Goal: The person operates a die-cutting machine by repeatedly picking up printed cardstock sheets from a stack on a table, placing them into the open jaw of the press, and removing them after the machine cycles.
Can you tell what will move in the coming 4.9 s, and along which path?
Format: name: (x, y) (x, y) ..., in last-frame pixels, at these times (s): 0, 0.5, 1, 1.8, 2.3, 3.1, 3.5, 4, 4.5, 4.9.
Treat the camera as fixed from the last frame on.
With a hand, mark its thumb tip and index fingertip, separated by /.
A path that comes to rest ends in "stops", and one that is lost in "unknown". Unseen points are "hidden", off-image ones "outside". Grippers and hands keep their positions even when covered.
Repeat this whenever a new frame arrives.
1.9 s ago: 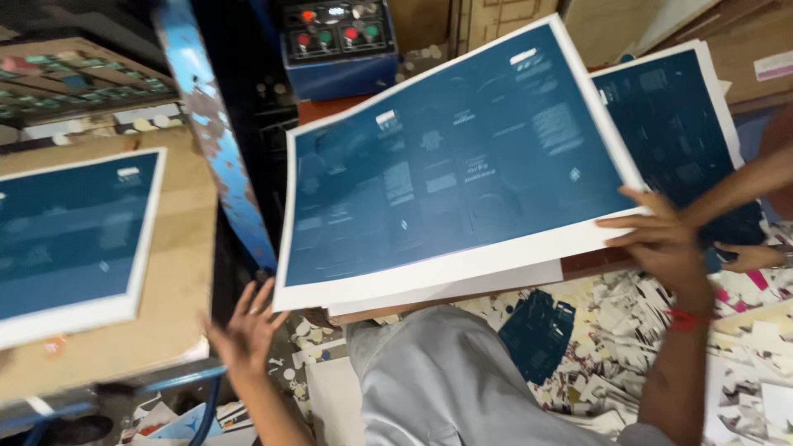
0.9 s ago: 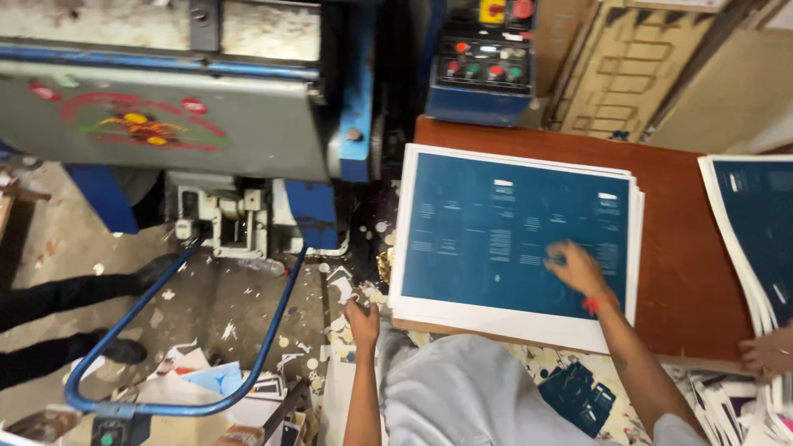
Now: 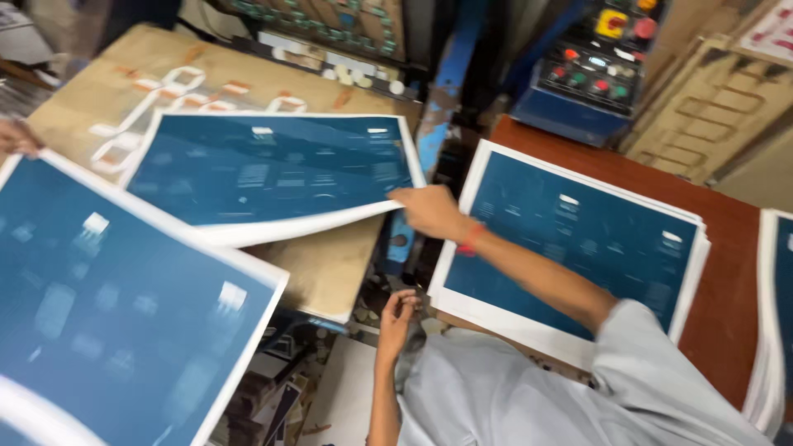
blue printed cardstock sheet: (273, 171) (511, 229) (592, 297) (576, 274) (570, 271) stops
blue printed cardstock sheet: (99, 310) (99, 310) (99, 310) (99, 310) (99, 310) (99, 310) (144, 201) (182, 107) (209, 41) (265, 78)
left hand: (407, 298)/(411, 291) (346, 324)/(377, 295) (444, 307)/(434, 293) (463, 303)/(430, 271) (479, 322)/(467, 313) (457, 317)/(455, 316) (385, 330)/(387, 333) (360, 333)/(364, 330) (371, 303)/(382, 297) (295, 303)/(323, 277)
right hand: (408, 207)/(393, 195) (691, 331)/(650, 305) (689, 416)/(666, 399) (635, 362)/(665, 349) (603, 331)/(604, 328) outside/(477, 434) (509, 302)/(506, 294) (427, 128)/(425, 122) (336, 66)/(321, 44) (563, 116)/(530, 92)

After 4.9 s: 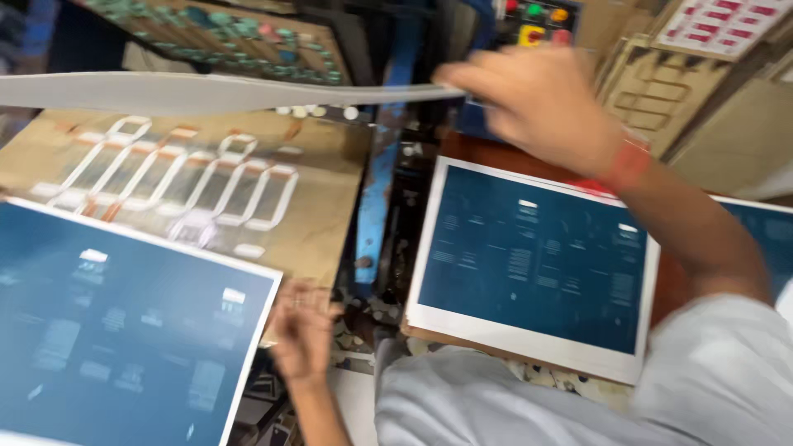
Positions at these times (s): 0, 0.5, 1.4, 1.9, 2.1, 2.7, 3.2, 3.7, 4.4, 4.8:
blue printed cardstock sheet: (211, 92) (559, 278) (541, 258) (541, 258) (541, 258) (541, 258) hidden hidden hidden hidden
blue printed cardstock sheet: (99, 334) (99, 334) (204, 136) (245, 58) (133, 90) (460, 239) (547, 263) (540, 256) stops
blue printed cardstock sheet: hidden hidden hidden hidden hidden (157, 218) (157, 218) (192, 141) (234, 51) (116, 109)
left hand: (267, 312)/(294, 284) (425, 300)/(424, 292) (384, 328)/(378, 323) (350, 344)/(348, 338) (357, 319)/(357, 311) (233, 322)/(273, 282) (439, 279)/(428, 258) (418, 297)/(406, 288) (342, 347)/(344, 342) (331, 313)/(338, 299)
right hand: (490, 100)/(456, 81) (720, 372)/(686, 352) (557, 268)/(557, 257) (299, 68)/(283, 44) (275, 105)/(267, 102) (760, 285)/(705, 258) (631, 383)/(623, 354) (597, 332)/(602, 324) (290, 61)/(277, 27) (291, 94)/(269, 82)

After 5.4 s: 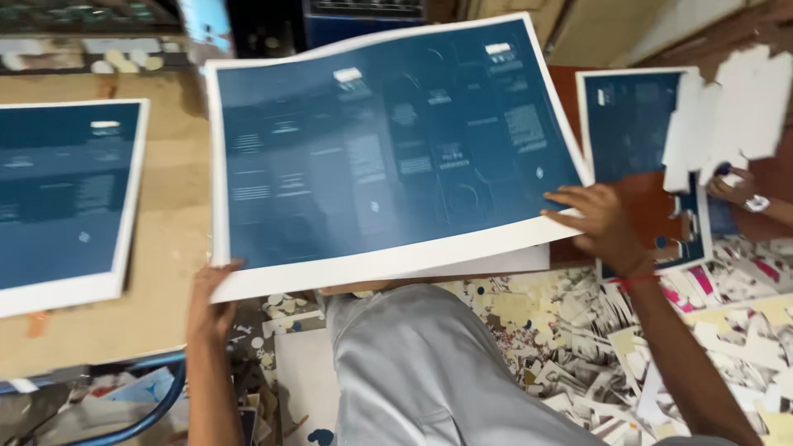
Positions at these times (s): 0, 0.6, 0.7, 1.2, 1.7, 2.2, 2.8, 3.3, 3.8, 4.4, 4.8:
blue printed cardstock sheet: (390, 161) (442, 191) (440, 192) (407, 176) (407, 176) (407, 176) hidden hidden hidden hidden hidden
blue printed cardstock sheet: (50, 204) hidden hidden hidden outside (127, 173) (459, 181) (460, 185) (425, 186) stops
blue printed cardstock sheet: hidden hidden hidden hidden hidden outside outside hidden hidden outside (254, 181)
left hand: (234, 269)/(237, 258) (343, 256)/(313, 231) (337, 253)/(300, 232) (271, 309)/(247, 301) (236, 320)/(230, 301) (23, 423)/(75, 329) (346, 235)/(329, 222) (333, 228)/(309, 221) (263, 303)/(256, 296) (215, 299)/(227, 279) (74, 316)/(109, 255)
right hand: (582, 226)/(546, 217) (506, 271)/(509, 223) (504, 265)/(506, 227) (290, 114)/(285, 104) (63, 100)/(42, 87) (478, 89)/(418, 86) (537, 268)/(538, 240) (519, 247)/(533, 233) (320, 107)/(325, 91) (47, 68)/(29, 56) (556, 138)/(522, 110)

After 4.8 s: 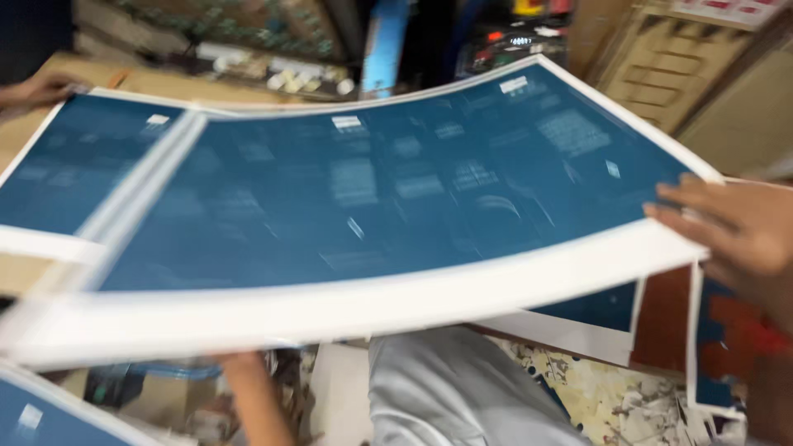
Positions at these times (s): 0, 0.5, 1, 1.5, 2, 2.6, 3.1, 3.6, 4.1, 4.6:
blue printed cardstock sheet: (372, 217) (525, 252) (518, 242) (518, 242) (518, 242) hidden hidden hidden hidden hidden
blue printed cardstock sheet: (81, 167) (81, 167) (65, 147) (49, 124) (30, 99) (573, 250) (531, 245) (520, 233) stops
blue printed cardstock sheet: hidden hidden hidden hidden outside outside hidden hidden hidden (106, 97)
left hand: (198, 292)/(233, 247) (417, 276)/(404, 262) (397, 275)/(384, 263) (316, 313)/(321, 306) (293, 312)/(308, 291) (382, 288)/(381, 275) (429, 291)/(393, 272) (369, 299)/(359, 293) (330, 300)/(336, 291) (210, 332)/(252, 284)
right hand: (670, 241)/(640, 208) (611, 364)/(611, 323) (576, 288)/(582, 272) (289, 46)/(278, 24) (257, 68)/(232, 56) (760, 379)/(713, 348) (595, 333)/(625, 300) (535, 222)/(542, 205) (267, 52)/(238, 12) (452, 76)/(402, 67)

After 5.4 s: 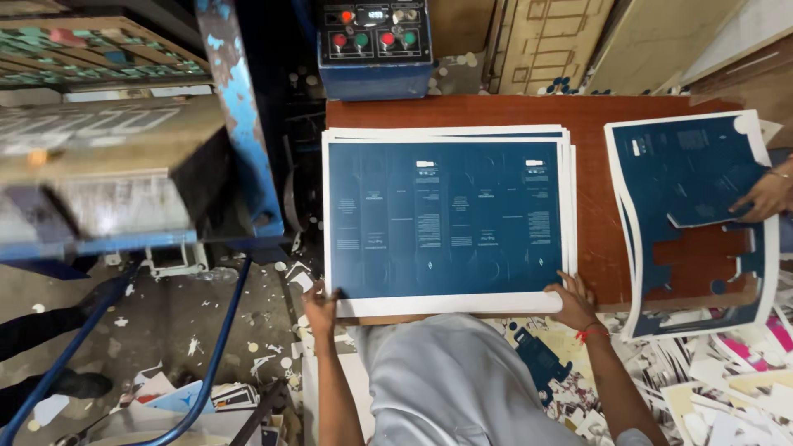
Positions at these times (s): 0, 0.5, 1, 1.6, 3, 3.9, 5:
blue printed cardstock sheet: hidden hidden hidden outside hidden outside (444, 219)
left hand: (340, 285)/(323, 277) (340, 287)/(315, 276) (241, 374)/(243, 366) (274, 328)/(278, 317) (348, 310)/(338, 307) (178, 373)/(197, 346) (329, 261)/(324, 235)
right hand: (546, 317)/(543, 289) (508, 281)/(524, 261) (46, 95)/(36, 88) (139, 130)/(139, 134) (415, 279)/(413, 277) (53, 140)/(46, 132) (526, 270)/(566, 247)

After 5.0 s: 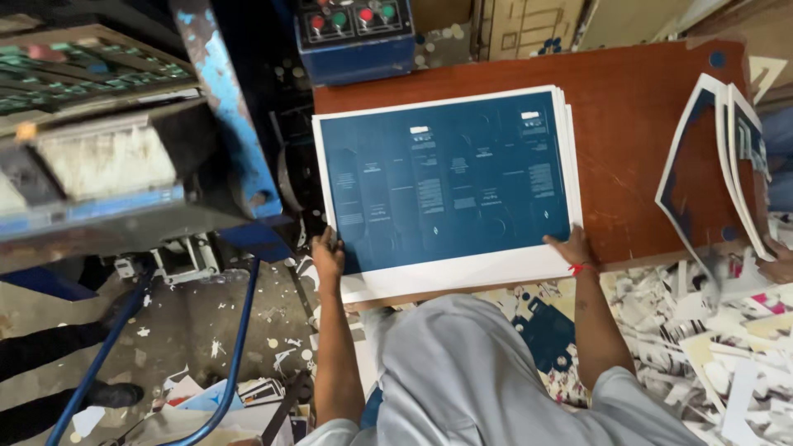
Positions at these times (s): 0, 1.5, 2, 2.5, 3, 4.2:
blue printed cardstock sheet: (446, 192) (294, 229) hidden hidden hidden hidden
blue printed cardstock sheet: hidden outside (363, 186) (447, 193) (391, 224) (391, 224)
blue printed cardstock sheet: hidden outside outside hidden hidden (198, 161)
left hand: (338, 246)/(330, 221) (72, 410)/(122, 352) (283, 267)/(248, 236) (369, 242)/(326, 232) (336, 268)/(310, 255) outside/(7, 316)
right hand: (533, 234)/(571, 208) (74, 107)/(21, 104) (599, 220)/(576, 196) (526, 233)/(570, 209) (434, 159)/(441, 142) (453, 73)/(376, 39)

